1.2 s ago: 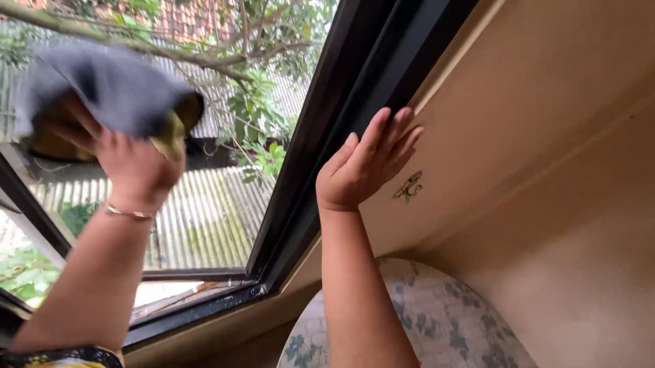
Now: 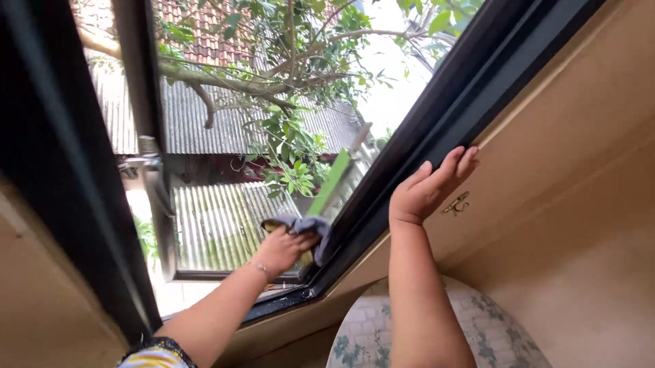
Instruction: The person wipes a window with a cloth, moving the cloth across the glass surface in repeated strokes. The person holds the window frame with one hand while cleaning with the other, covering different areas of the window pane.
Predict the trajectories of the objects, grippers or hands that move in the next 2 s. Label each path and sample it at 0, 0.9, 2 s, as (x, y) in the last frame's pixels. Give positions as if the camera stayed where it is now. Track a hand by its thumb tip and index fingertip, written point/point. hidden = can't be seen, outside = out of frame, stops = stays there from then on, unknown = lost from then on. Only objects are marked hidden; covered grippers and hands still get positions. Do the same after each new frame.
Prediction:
gray and yellow cleaning cloth: (302, 233) (353, 204) (413, 89)
left hand: (302, 246)/(322, 236) (222, 208)/(207, 183) (165, 188)/(183, 210)
right hand: (428, 162)/(460, 148) (379, 193)/(388, 186) (388, 79)/(434, 48)

